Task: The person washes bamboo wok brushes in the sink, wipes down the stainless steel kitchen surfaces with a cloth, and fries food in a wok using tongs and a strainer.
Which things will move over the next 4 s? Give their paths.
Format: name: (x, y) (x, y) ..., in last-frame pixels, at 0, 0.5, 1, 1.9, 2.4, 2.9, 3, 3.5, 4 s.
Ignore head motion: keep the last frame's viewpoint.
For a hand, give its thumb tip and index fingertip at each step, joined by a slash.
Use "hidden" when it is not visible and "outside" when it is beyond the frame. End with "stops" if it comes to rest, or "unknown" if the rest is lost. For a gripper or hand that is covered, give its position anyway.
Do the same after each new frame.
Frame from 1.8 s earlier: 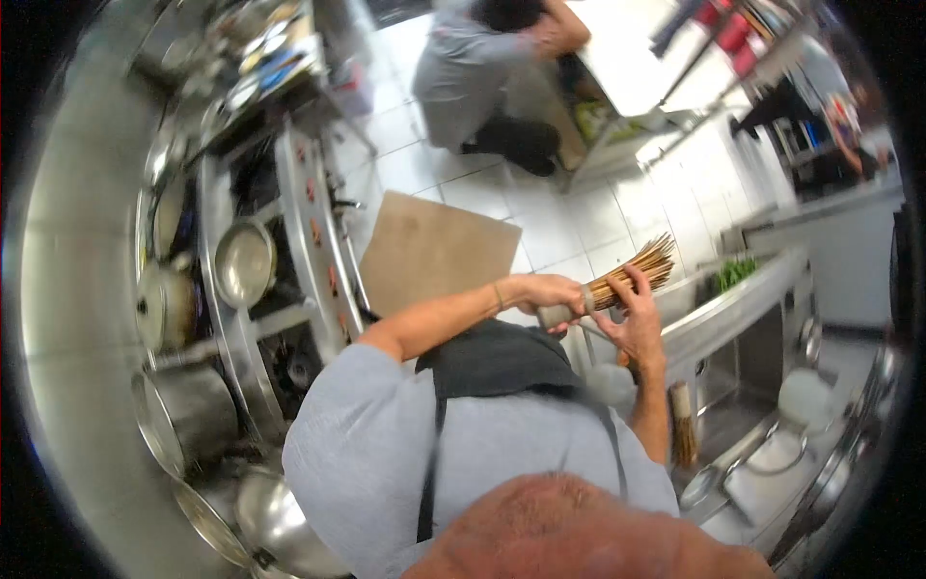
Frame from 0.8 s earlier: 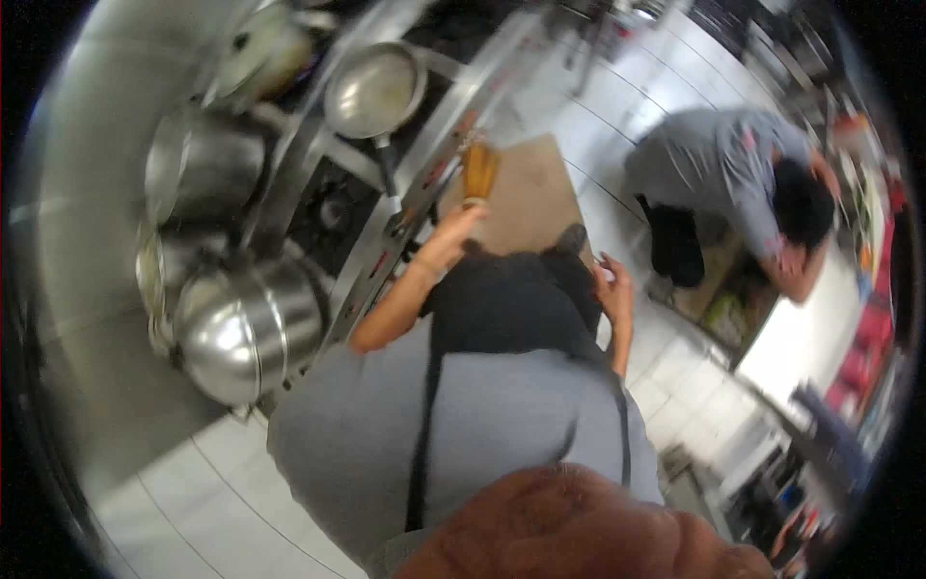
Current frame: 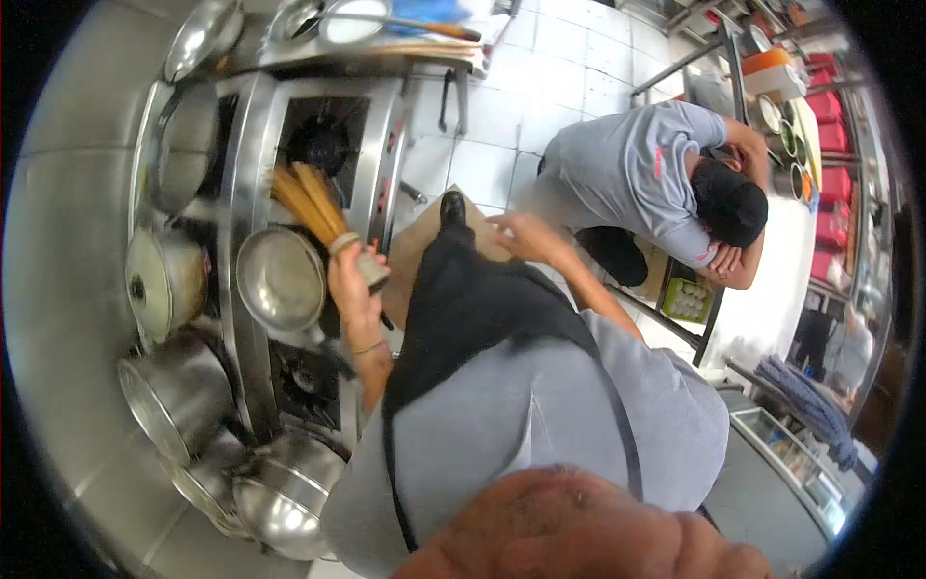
bamboo wok brush: (330, 229) outside outside outside outside outside outside outside outside
left hand: (355, 245)/(360, 240) (389, 50)/(382, 46) outside outside outside outside outside outside outside
right hand: (495, 237)/(491, 220) (535, 159)/(541, 148) (640, 84)/(646, 82) outside outside outside outside outside outside

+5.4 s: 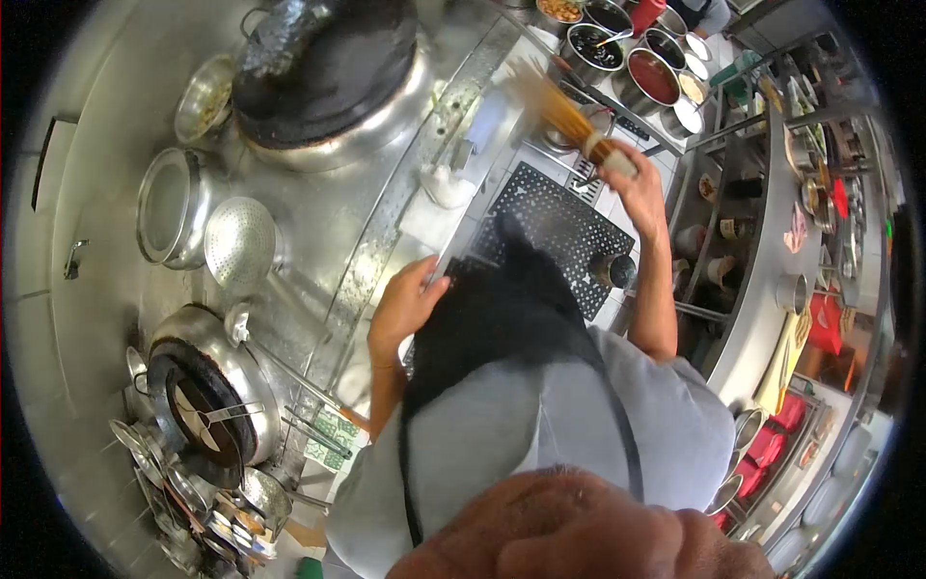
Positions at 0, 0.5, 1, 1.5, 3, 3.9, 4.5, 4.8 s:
bamboo wok brush: (573, 124) (496, 39) (480, 43) stops
left hand: (446, 283)/(436, 258) (499, 227)/(479, 213) (509, 258)/(486, 257) (489, 336)/(471, 334) (506, 461)/(496, 453) (583, 352)/(585, 351) (607, 271)/(607, 267) (650, 309)/(648, 304)
right hand: (606, 174)/(609, 146) (530, 47)/(524, 30) (508, 48)/(509, 32) (328, 282)/(330, 284) (421, 460)/(390, 473) (419, 364)/(410, 372) (498, 388)/(495, 393) (499, 369)/(496, 374)

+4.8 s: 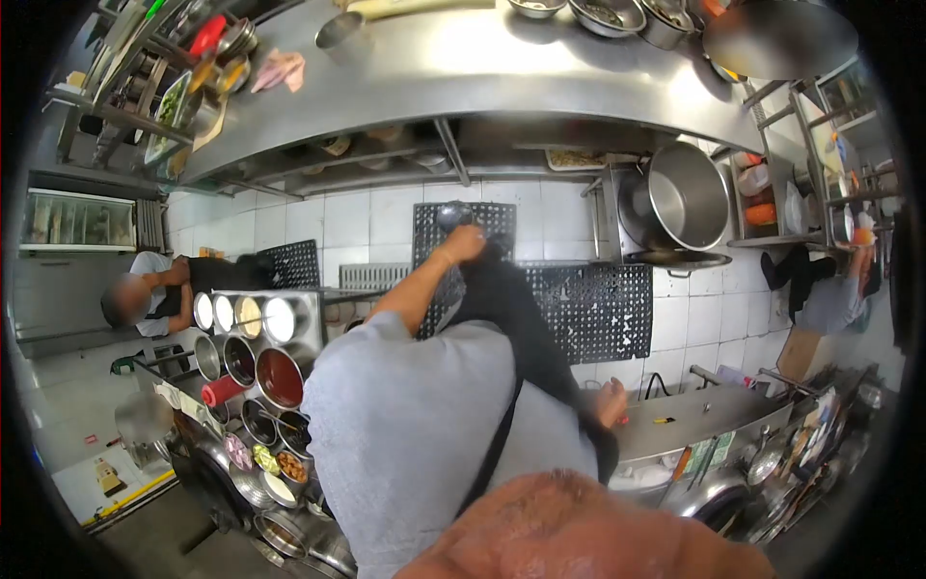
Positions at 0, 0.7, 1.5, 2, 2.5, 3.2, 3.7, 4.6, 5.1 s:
pink cloth: (278, 71) (277, 68) (426, 124) (680, 403) (702, 529) outside outside outside outside
left hand: (482, 239)/(478, 239) (302, 79)/(290, 75) (439, 86)/(450, 103) (721, 389)/(732, 373) (741, 512)/(734, 505) outside outside outside outside
right hand: (609, 382)/(614, 377) (566, 296)/(570, 293) (559, 308)/(561, 304) (626, 466)/(638, 456) (644, 553)/(666, 529) outside outside outside outside

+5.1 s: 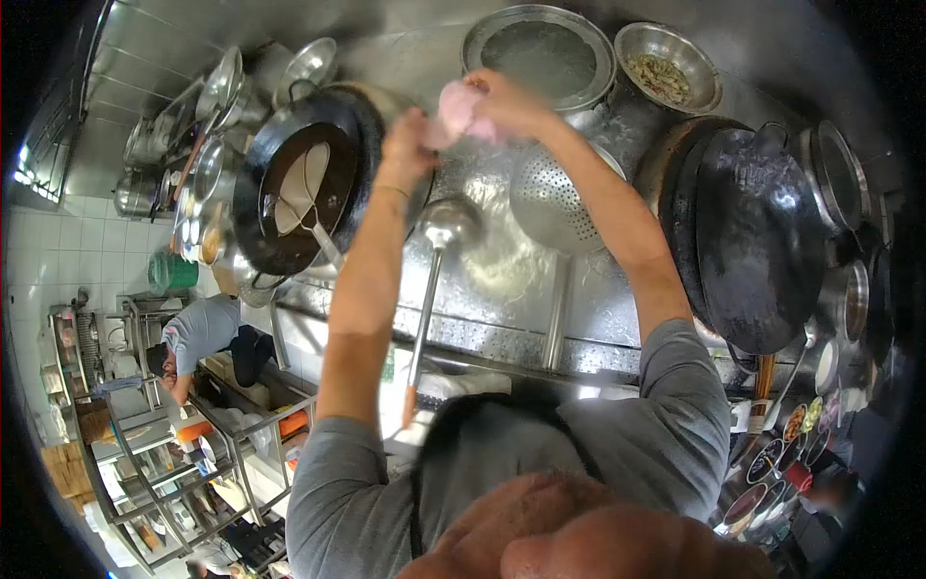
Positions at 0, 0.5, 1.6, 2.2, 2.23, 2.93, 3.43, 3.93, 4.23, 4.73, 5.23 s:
pink cloth: (460, 113) (464, 131) (453, 155) (445, 117) (441, 118) (463, 182) (521, 276) (530, 272) (536, 270) (487, 323) hidden
left hand: (419, 110)/(433, 109) (443, 112)/(474, 114) (461, 93)/(447, 113) (418, 89)/(424, 77) (406, 92)/(412, 77) (452, 198)/(502, 201) (513, 261)/(505, 247) (498, 268)/(490, 257) (505, 275)/(500, 265) (503, 322)/(520, 325) (516, 311)/(500, 308)
right hand: (471, 113)/(460, 92) (448, 159)/(460, 103) (539, 47)/(540, 56) (463, 145)/(446, 127) (462, 148)/(446, 130) (478, 159)/(464, 140) (507, 282)/(458, 274) (491, 297)/(483, 287) (525, 280)/(510, 266) (507, 301)/(465, 301) (505, 271)/(501, 264)

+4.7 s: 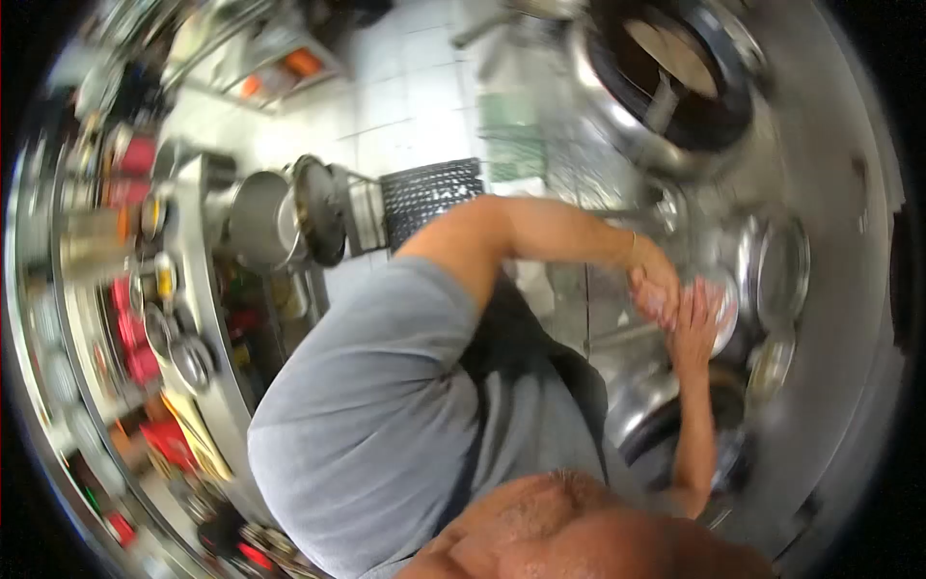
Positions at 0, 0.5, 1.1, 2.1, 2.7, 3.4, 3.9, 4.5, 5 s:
pink cloth: (658, 303) hidden hidden (552, 228) (331, 149) (297, 150) (314, 158) (319, 174) (302, 149)
left hand: (672, 321)/(664, 332) (681, 329)/(676, 312) (686, 304)/(700, 287) (557, 163)/(560, 166) (290, 96)/(331, 90) (265, 117)/(302, 99) (284, 142)/(307, 122) (330, 159)/(341, 156) (277, 144)/(304, 141)
right hand: (673, 312)/(685, 287) (690, 302)/(696, 299) (678, 300)/(682, 296) (554, 271)/(590, 249) (340, 182)/(364, 169) (346, 143)/(356, 143) (341, 163)/(346, 164) (320, 153)/(325, 133) (330, 79)/(327, 60)

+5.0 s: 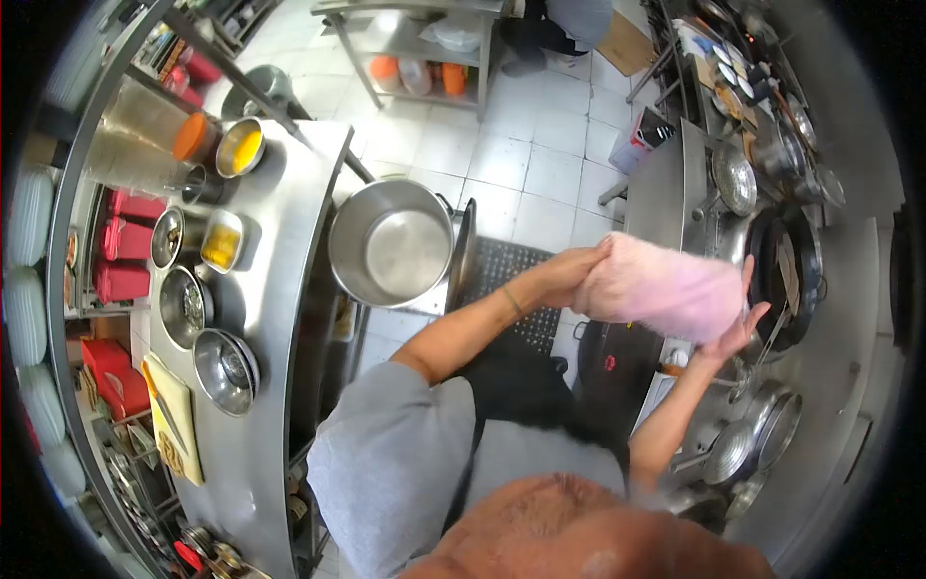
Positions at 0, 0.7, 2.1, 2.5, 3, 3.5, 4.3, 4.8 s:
pink cloth: (663, 291) (600, 281) (632, 236) (663, 203) (644, 195) (627, 208) (658, 163) (643, 173)
left hand: (610, 247)/(629, 261) (565, 269)/(562, 239) (638, 228)/(641, 237) (671, 214)/(659, 204) (653, 206)/(650, 201) (632, 203)/(628, 207) (672, 173)/(666, 160) (655, 175)/(654, 181)
right hand: (770, 307)/(741, 254) (632, 321)/(644, 302) (666, 260)/(702, 246) (668, 264)/(699, 249) (667, 263)/(699, 246) (670, 271)/(702, 258) (668, 270)/(699, 248) (667, 267)/(699, 249)

